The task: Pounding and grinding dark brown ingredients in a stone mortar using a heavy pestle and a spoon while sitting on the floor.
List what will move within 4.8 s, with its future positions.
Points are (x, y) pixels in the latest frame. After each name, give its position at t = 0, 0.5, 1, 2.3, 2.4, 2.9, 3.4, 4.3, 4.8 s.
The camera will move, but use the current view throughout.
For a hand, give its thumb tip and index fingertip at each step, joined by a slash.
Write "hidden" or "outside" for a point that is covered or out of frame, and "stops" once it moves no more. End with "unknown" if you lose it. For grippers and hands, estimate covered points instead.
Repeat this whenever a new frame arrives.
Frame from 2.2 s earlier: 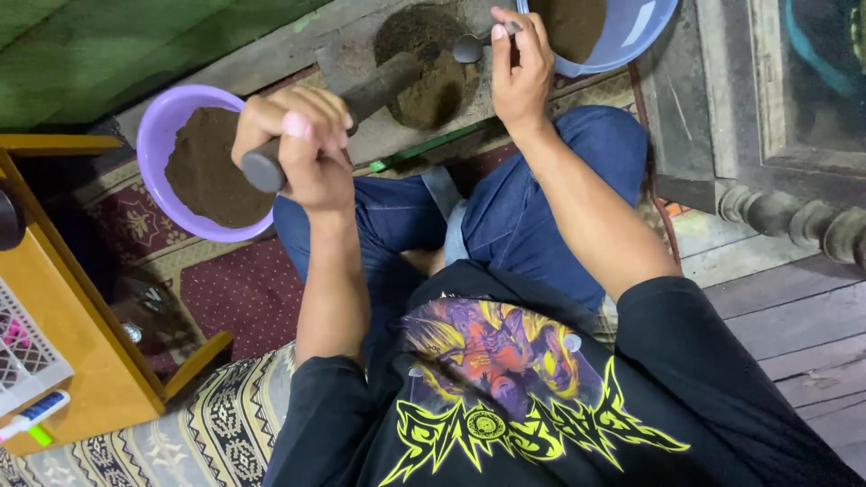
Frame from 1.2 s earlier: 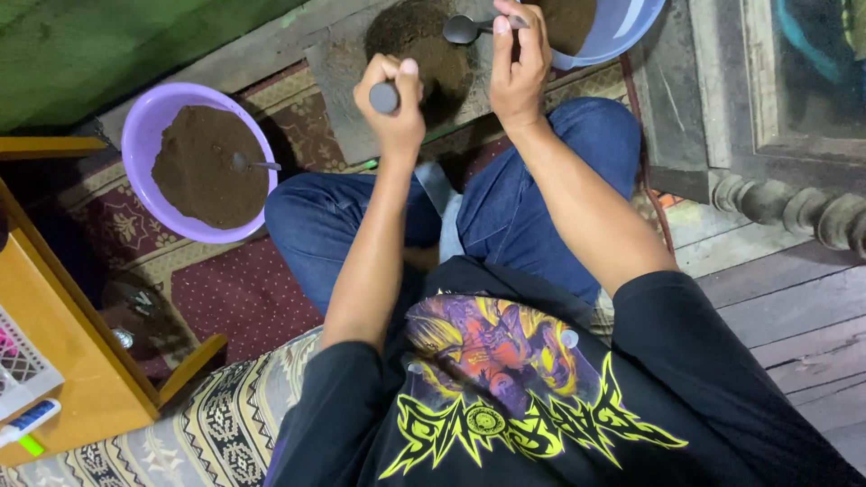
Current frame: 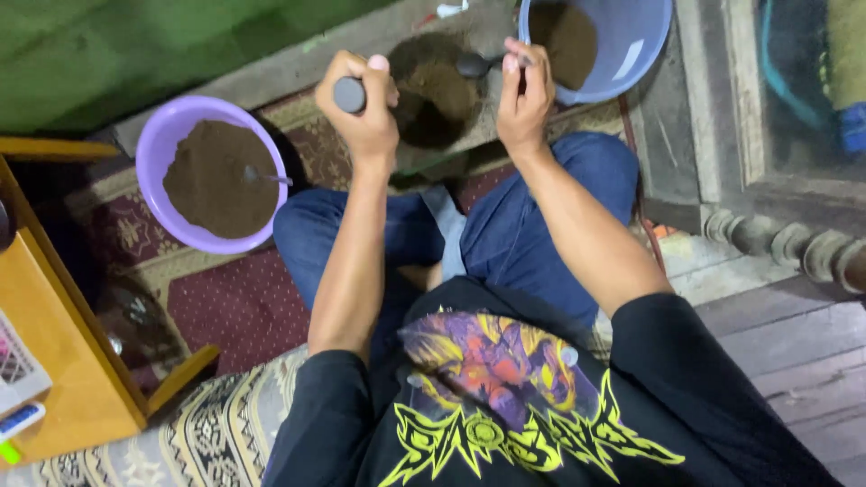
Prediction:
dark heavy pestle: (379, 97) (397, 123) (366, 112) (385, 158) (376, 172) (394, 175) (397, 182) (404, 177) (393, 182)
metal spoon: (497, 62) (494, 78) (494, 71) (492, 61) (492, 59) (448, 88) (453, 95) (459, 67) (468, 96)
left hand: (375, 70)/(371, 99) (396, 87)/(393, 111) (341, 101)/(346, 117) (346, 158)/(355, 172) (345, 184)/(354, 193) (420, 232)/(409, 219) (418, 234)/(400, 214) stops
right hand: (508, 68)/(506, 50) (509, 70)/(507, 53) (509, 70)/(508, 52) (503, 59)/(501, 46) (497, 62)/(494, 49) (466, 88)/(453, 83) (466, 93)/(457, 87) (475, 77)/(468, 68) (480, 99)/(475, 92)

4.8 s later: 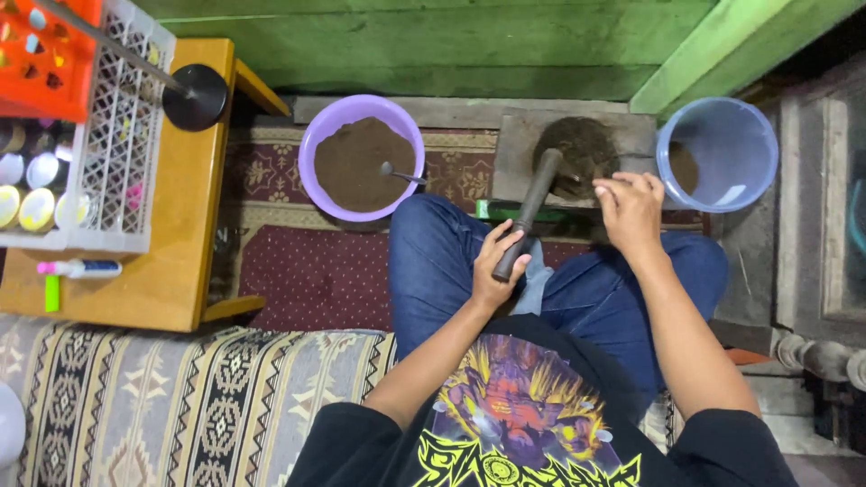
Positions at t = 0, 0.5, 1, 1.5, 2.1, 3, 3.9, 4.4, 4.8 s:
metal spoon: (590, 184) (580, 190) (578, 181) (592, 156) (570, 194) (583, 181) (575, 177) (577, 177) (590, 164)
right hand: (600, 189)/(596, 184) (591, 192)/(587, 189) (589, 191)/(585, 181) (599, 169)/(593, 166) (582, 199)/(577, 194) (595, 179)/(589, 171) (585, 175)/(581, 172) (588, 181)/(583, 176) (598, 180)/(593, 172)

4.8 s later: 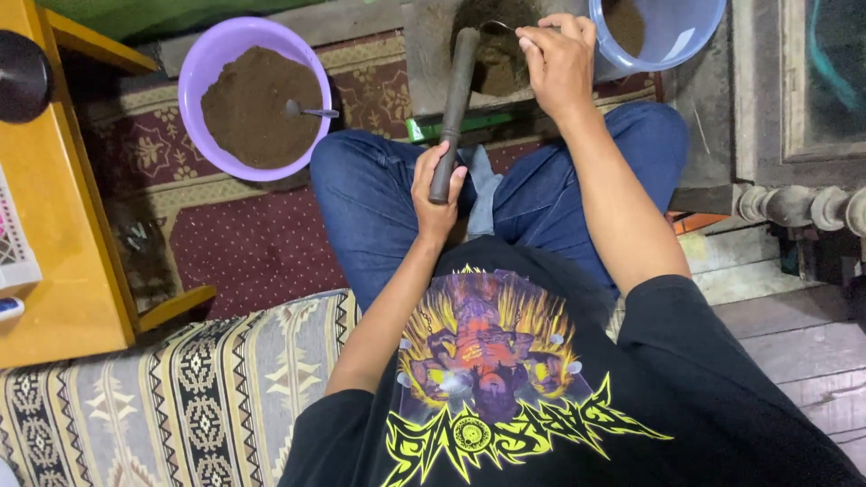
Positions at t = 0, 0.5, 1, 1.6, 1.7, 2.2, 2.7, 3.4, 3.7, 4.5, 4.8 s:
dark heavy pestle: (453, 112) (452, 117) (451, 118) (448, 117) (448, 117) (447, 119) (438, 107) (437, 109) (433, 105) (436, 109) (442, 109)
metal spoon: (511, 30) (500, 55) (498, 59) (513, 52) (513, 68) (518, 81) (537, 52) (539, 62) (528, 57) (523, 60) (530, 53)
left hand: (464, 173)/(449, 150) (463, 174)/(447, 150) (462, 175)/(447, 152) (458, 177)/(443, 154) (457, 176)/(443, 153) (447, 170)/(434, 148) (381, 139)/(396, 126) (390, 146)/(391, 130) (400, 148)/(396, 132) (406, 151)/(398, 134) (410, 156)/(400, 138)
right hand: (524, 49)/(517, 40) (514, 60)/(507, 55) (513, 59)/(507, 56) (522, 58)/(516, 53) (520, 61)/(515, 62) (532, 87)/(523, 79) (548, 73)/(544, 55) (549, 73)/(544, 60) (539, 75)/(535, 61) stops

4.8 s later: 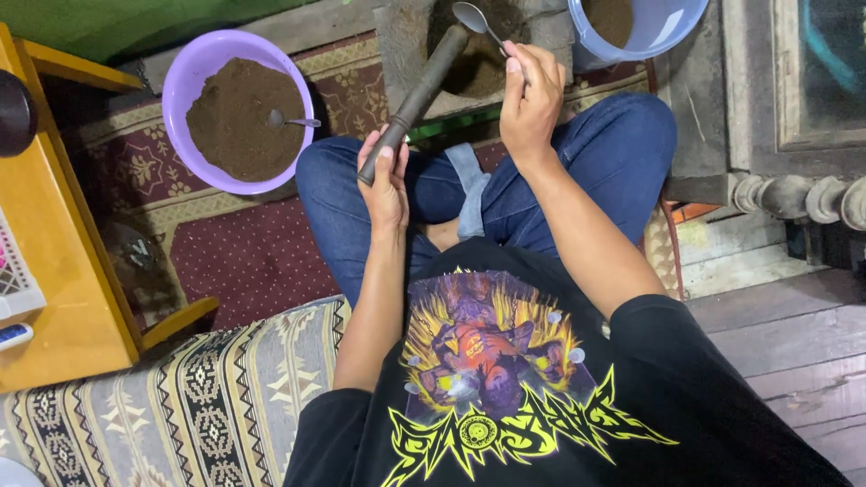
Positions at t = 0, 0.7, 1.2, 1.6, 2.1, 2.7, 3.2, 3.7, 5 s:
dark heavy pestle: (415, 101) (412, 104) (417, 34) (447, 68) (426, 55) (411, 52) (451, 63) (428, 42) (433, 47)
metal spoon: (495, 38) (511, 50) (517, 47) (518, 41) (518, 43) (520, 44) (521, 45) (521, 48) (517, 52)
left hand: (386, 154)/(376, 135) (350, 148)/(367, 135) (395, 2)/(390, 23) (451, 45)/(444, 69) (408, 34)/(398, 60) (368, 20)/(369, 44) (438, 27)/(437, 51) (393, 24)/(396, 35) (413, 11)/(402, 39)
right hand: (510, 63)/(506, 46) (525, 61)/(521, 46) (528, 62)/(526, 47) (527, 59)/(527, 44) (529, 62)/(528, 48) (529, 62)/(528, 47) (531, 59)/(531, 44) (531, 65)/(531, 51) (529, 66)/(528, 54)

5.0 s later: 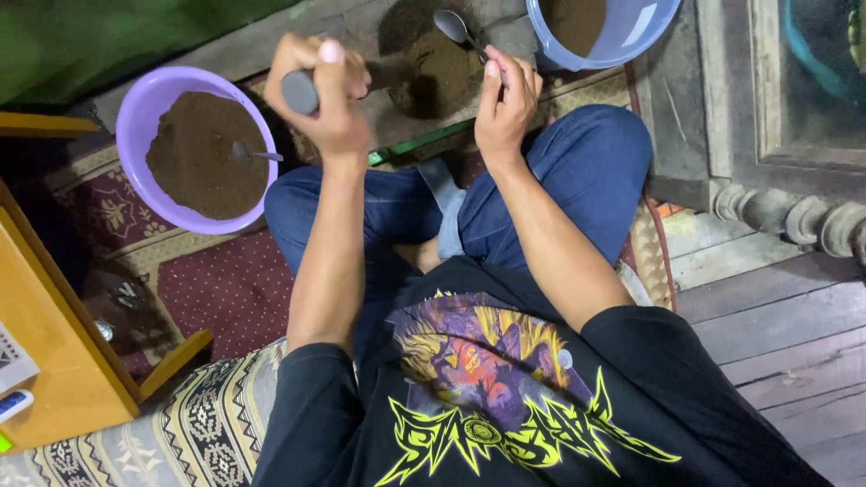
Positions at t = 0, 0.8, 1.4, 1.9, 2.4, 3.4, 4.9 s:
dark heavy pestle: (363, 78) (346, 71) (373, 83) (390, 69) (371, 67) (405, 58) (396, 53)
metal spoon: (475, 47) (475, 42) (474, 36) (475, 40) (477, 36) stops
left hand: (331, 44)/(327, 74) (295, 47)/(299, 72) (327, 51)/(333, 78) (385, 41)/(386, 68) (333, 51)/(338, 78) (407, 24)/(405, 51) (385, 30)/(385, 56)

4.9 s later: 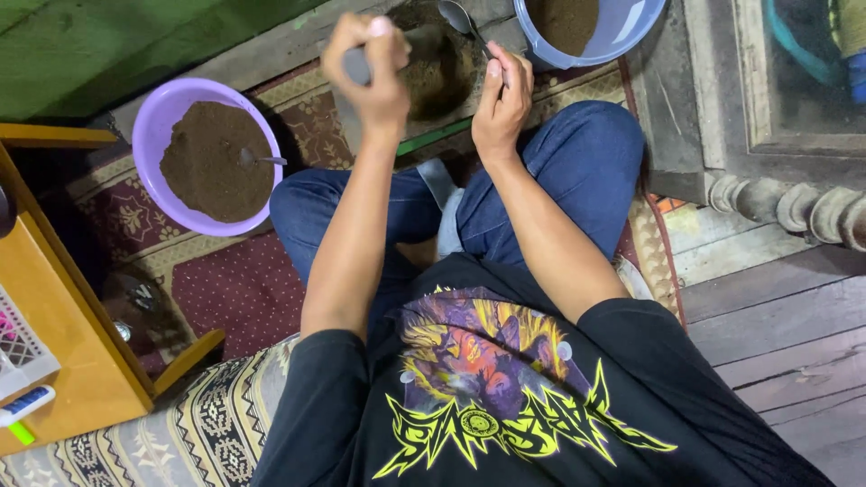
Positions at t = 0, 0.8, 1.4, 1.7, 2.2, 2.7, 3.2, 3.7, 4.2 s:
dark heavy pestle: (392, 54) (408, 49) (342, 78) (393, 76) (335, 87) (399, 82) (372, 50) (366, 104) (365, 98)
metal spoon: (478, 37) (480, 30) (477, 31) (481, 27) (478, 30) (475, 22) (476, 35) (465, 47) (456, 42)
left hand: (381, 32)/(382, 57) (403, 11)/(402, 43) (265, 64)/(278, 85) (371, 41)/(375, 70) (284, 70)/(293, 96) (371, 63)/(374, 89) (351, 21)/(355, 46) (297, 117)/(313, 118) (332, 149)/(324, 133)
right hand: (492, 66)/(490, 44) (494, 65)/(491, 45) (497, 60)/(493, 41) (499, 60)/(496, 39) (495, 61)/(492, 41) (492, 57)/(489, 38) (495, 62)/(490, 43) (483, 56)/(478, 38) (478, 64)/(472, 42)

